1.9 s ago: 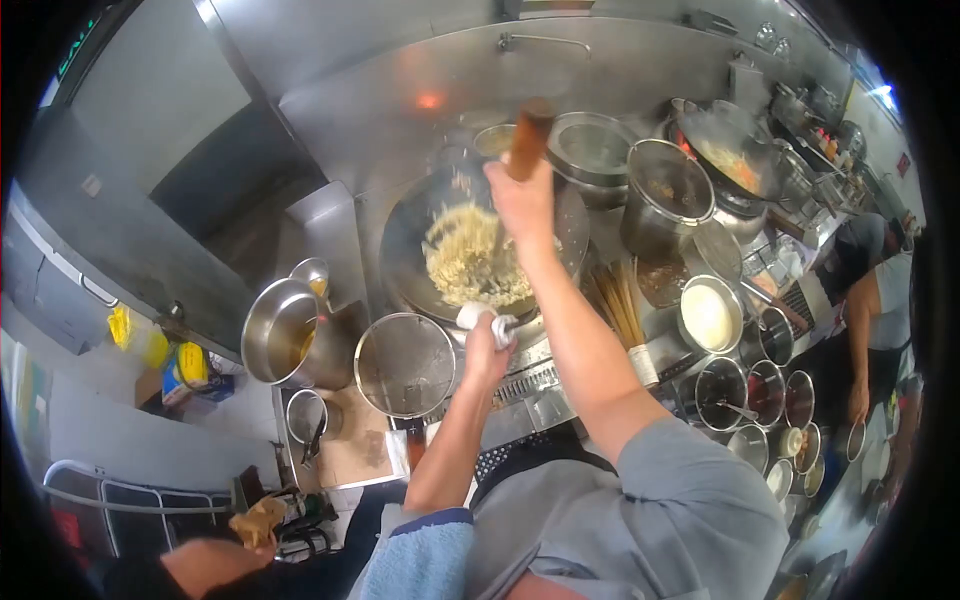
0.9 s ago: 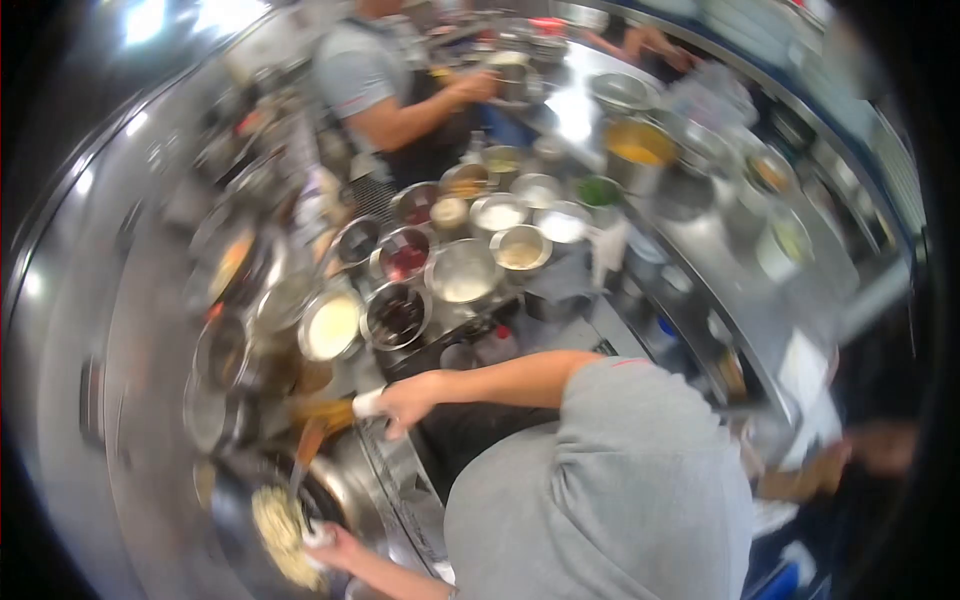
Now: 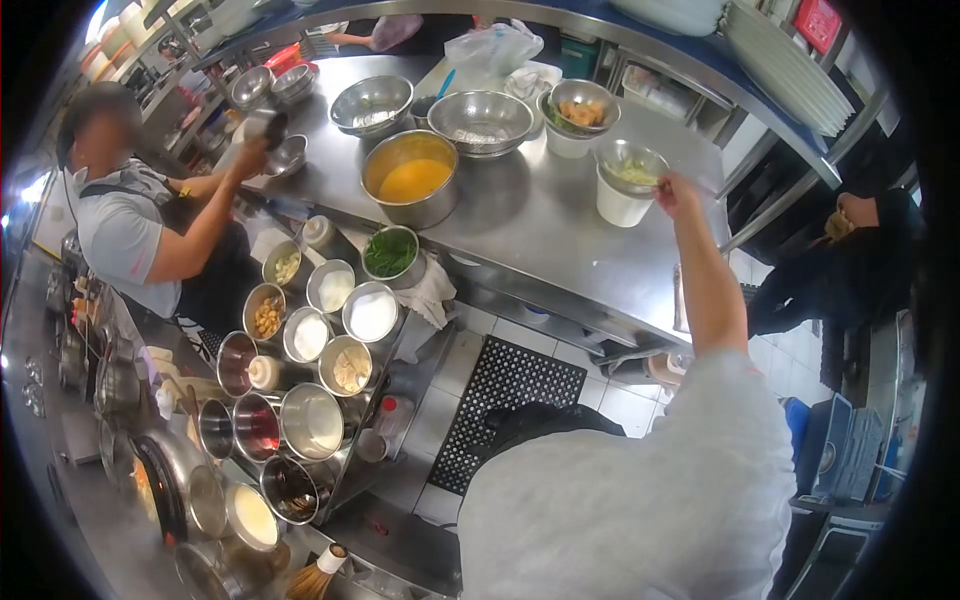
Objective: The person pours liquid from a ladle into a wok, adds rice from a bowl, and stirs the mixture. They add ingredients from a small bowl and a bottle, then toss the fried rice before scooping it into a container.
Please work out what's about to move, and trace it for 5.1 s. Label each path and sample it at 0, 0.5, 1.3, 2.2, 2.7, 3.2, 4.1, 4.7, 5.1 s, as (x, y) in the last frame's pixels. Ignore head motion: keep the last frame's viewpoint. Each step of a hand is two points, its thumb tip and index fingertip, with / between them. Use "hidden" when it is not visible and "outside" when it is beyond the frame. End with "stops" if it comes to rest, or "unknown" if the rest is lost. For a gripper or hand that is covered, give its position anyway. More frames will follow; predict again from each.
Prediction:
small steel bowl: (631, 167) (281, 440) outside (527, 177) (527, 177) (527, 177) (527, 177) hidden hidden
squeeze bottle: (266, 372) (266, 372) (266, 372) (266, 372) (248, 382) outside (199, 398) (247, 438) (247, 438)
left hand: (288, 584)/(288, 574) outside outside outside outside outside stops
right hand: (659, 173)/(663, 175) (301, 415)/(288, 407) outside (432, 362)/(434, 359) (256, 400)/(226, 369) outside (204, 419)/(173, 370) (275, 565)/(277, 565) outside

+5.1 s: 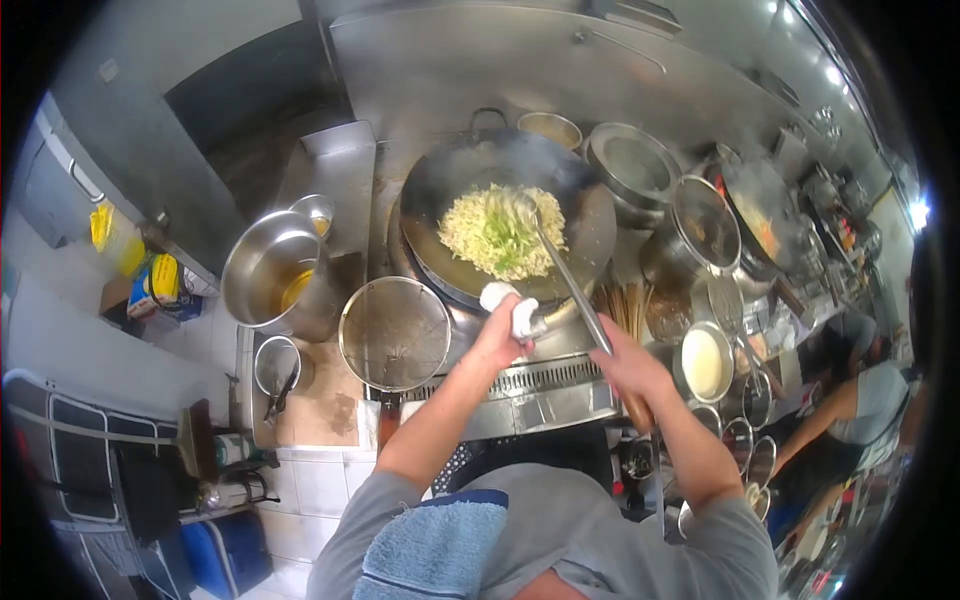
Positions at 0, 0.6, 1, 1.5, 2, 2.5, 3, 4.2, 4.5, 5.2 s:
large black wok: (507, 219) (517, 231) (538, 251) (533, 232) (506, 225) (507, 230) (514, 276) (506, 222) (501, 229) (493, 230)
metal ladle with wooden handle: (573, 288) (582, 294) (595, 301) (610, 317) (586, 284) (567, 146) (599, 149) (600, 176) (587, 132) (547, 177)
white cloth: (511, 307) (528, 335) (535, 374) (521, 328) (505, 307) (506, 309) (522, 397) (494, 308) stops
left hand: (521, 299)/(529, 303) (536, 333)/(534, 325) (544, 363)/(539, 351) (530, 338)/(530, 332) (511, 294)/(520, 298) (514, 296)/(523, 307) (535, 368)/(534, 357) (502, 295)/(510, 306) stops
right hand: (597, 352)/(593, 318) (626, 374)/(618, 332) (630, 363)/(617, 356) (652, 376)/(644, 380) (656, 301)/(629, 287) (578, 58)/(596, 78) (624, 65)/(630, 78) (593, 100)/(605, 113) (600, 63)/(614, 82) (575, 131)/(587, 147)

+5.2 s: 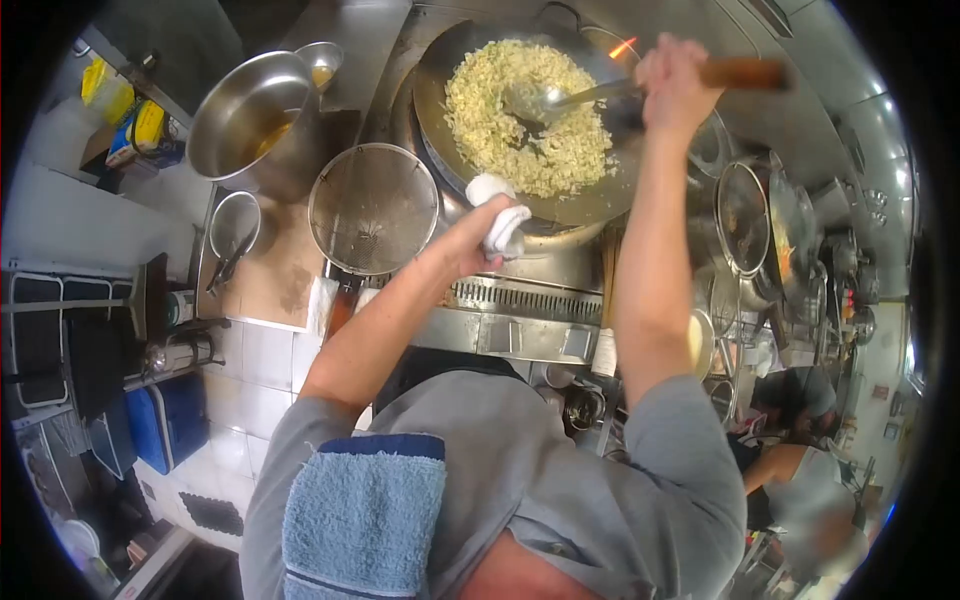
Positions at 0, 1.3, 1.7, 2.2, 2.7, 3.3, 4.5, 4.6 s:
large black wok: (525, 123) (538, 171) (555, 163) (546, 117) (526, 113) (529, 116) (557, 143) (563, 148)
metal ladle with wooden handle: (618, 88) (743, 118) (763, 61) (667, 122) (621, 85) (646, 134) (727, 214) (675, 167)
white cloth: (499, 213) (498, 324) (498, 281) (498, 211) (499, 209) (497, 206) (515, 258) (512, 238)
left hand: (515, 209)/(520, 223) (517, 288)/(517, 278) (509, 267)/(510, 254) (513, 197)/(519, 210) (512, 199)/(519, 207) (511, 198)/(517, 205) (524, 263)/(525, 254) (525, 251)/(527, 242)
right hand: (679, 55)/(688, 78) (780, 56)/(787, 75) unknown

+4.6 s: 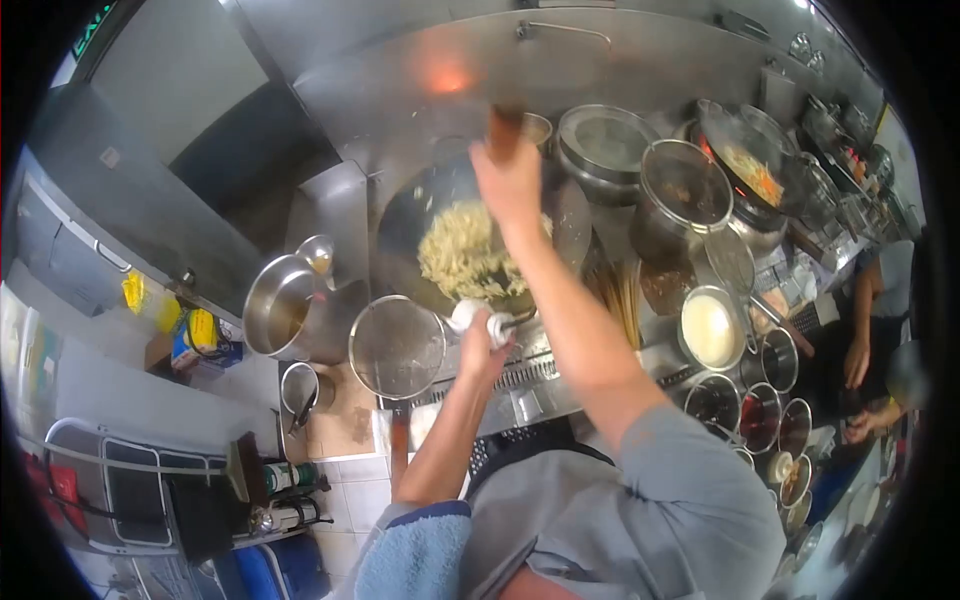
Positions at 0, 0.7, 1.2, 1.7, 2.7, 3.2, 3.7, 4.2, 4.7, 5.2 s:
large black wok: (480, 240) (460, 224) (458, 230) (460, 231) (473, 236) (478, 262) (467, 246) (470, 253) (471, 246) (481, 239)
metal ladle with wooden handle: (502, 210) (513, 188) (464, 169) (470, 190) (532, 207) (510, 131) (503, 215) (497, 152) (516, 202) (493, 176)
white cloth: (480, 321) (467, 304) (470, 306) (471, 307) (484, 316) (498, 373) (465, 323) (484, 359) (467, 342) (483, 337)
left hand: (492, 326)/(495, 319) (471, 293)/(481, 297) (472, 293)/(484, 300) (477, 297)/(487, 304) (493, 319)/(493, 309) (503, 357)/(503, 350) (468, 313)/(478, 314) (489, 355)/(487, 343) (476, 338)/(482, 333) (496, 345)/(496, 338)
right hand: (482, 130)/(488, 140) (492, 121)/(512, 134) (448, 74)/(467, 83) (475, 136)/(490, 149) (519, 126)/(537, 148) (495, 64)/(508, 73) (488, 134)/(500, 150) (498, 83)/(507, 92) (502, 113)/(516, 133) (485, 104)/(491, 112)

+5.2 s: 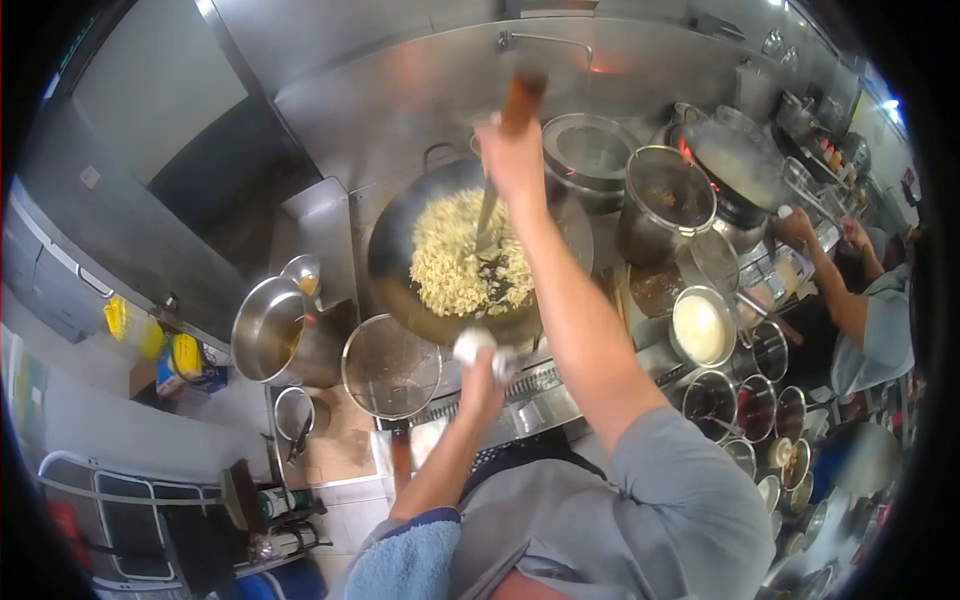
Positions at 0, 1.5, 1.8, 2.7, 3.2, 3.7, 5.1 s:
large black wok: (477, 255) (452, 245) (451, 245) (459, 243) (474, 245) (466, 291) (472, 239)
metal ladle with wooden handle: (494, 192) (453, 180) (460, 185) (466, 173) (497, 198) (523, 165) (575, 325)
white cloth: (485, 352) (465, 322) (462, 323) (465, 322) (482, 340) (481, 401) (470, 330)
left hand: (498, 360)/(497, 353) (486, 330)/(483, 320) (471, 312)/(481, 319) (474, 308)/(480, 311) (488, 344)/(486, 335) (488, 377)/(487, 366) (475, 336)/(477, 332)
right hand: (485, 119)/(491, 127) (439, 84)/(458, 94) (469, 120)/(490, 133) (462, 91)/(484, 99) (495, 118)/(507, 136) (514, 91)/(530, 110) (620, 371)/(608, 376)

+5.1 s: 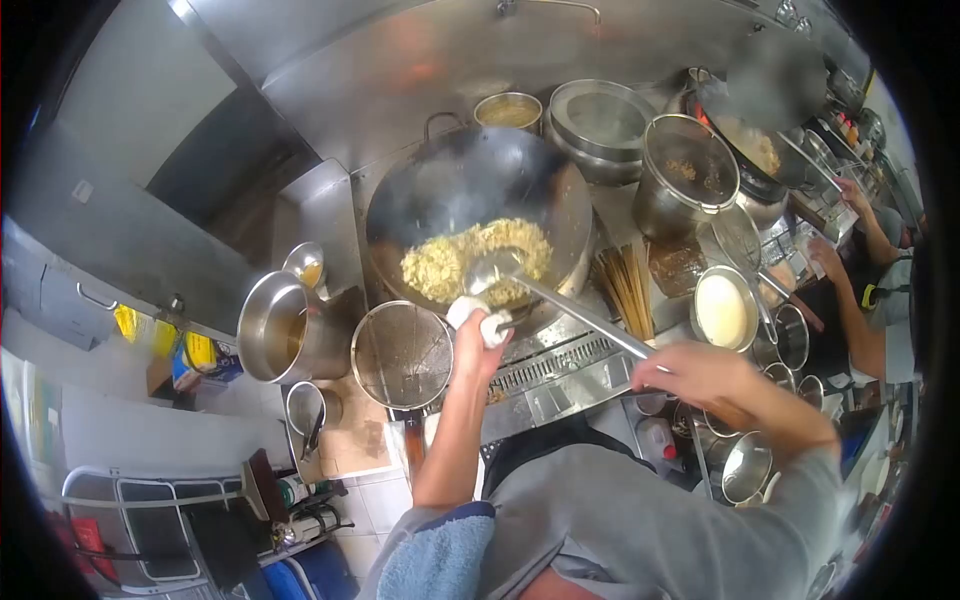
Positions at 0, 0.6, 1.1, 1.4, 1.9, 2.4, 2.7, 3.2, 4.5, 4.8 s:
large black wok: (478, 222) (478, 227) (483, 255) (490, 264) (486, 242) (467, 221) (467, 220) (473, 216) (482, 236) (484, 263)
metal ladle with wooden handle: (593, 321) (566, 313) (591, 332) (560, 291) (555, 283) (523, 257) (533, 255) (541, 294) (572, 338) (587, 349)
white cloth: (480, 319) (478, 324) (488, 377) (499, 388) (503, 355) (478, 310) (477, 310) (478, 310) (476, 329) (475, 374)
left hand: (485, 327)/(487, 321) (490, 334)/(492, 325) (491, 353)/(488, 342) (502, 364)/(499, 352) (508, 351)/(505, 340) (484, 299)/(490, 299) (481, 299)/(491, 302) (481, 300)/(490, 302) (485, 330)/(484, 319) (480, 370)/(483, 360)
right hand: (640, 373)/(627, 377) (617, 386)/(616, 392) (634, 385)/(634, 392) (606, 364)/(602, 370) (605, 355)/(604, 356) (562, 300)/(558, 297) (574, 304)/(574, 306) (586, 340)/(585, 342) (617, 407)/(605, 387) (607, 454)/(620, 404)

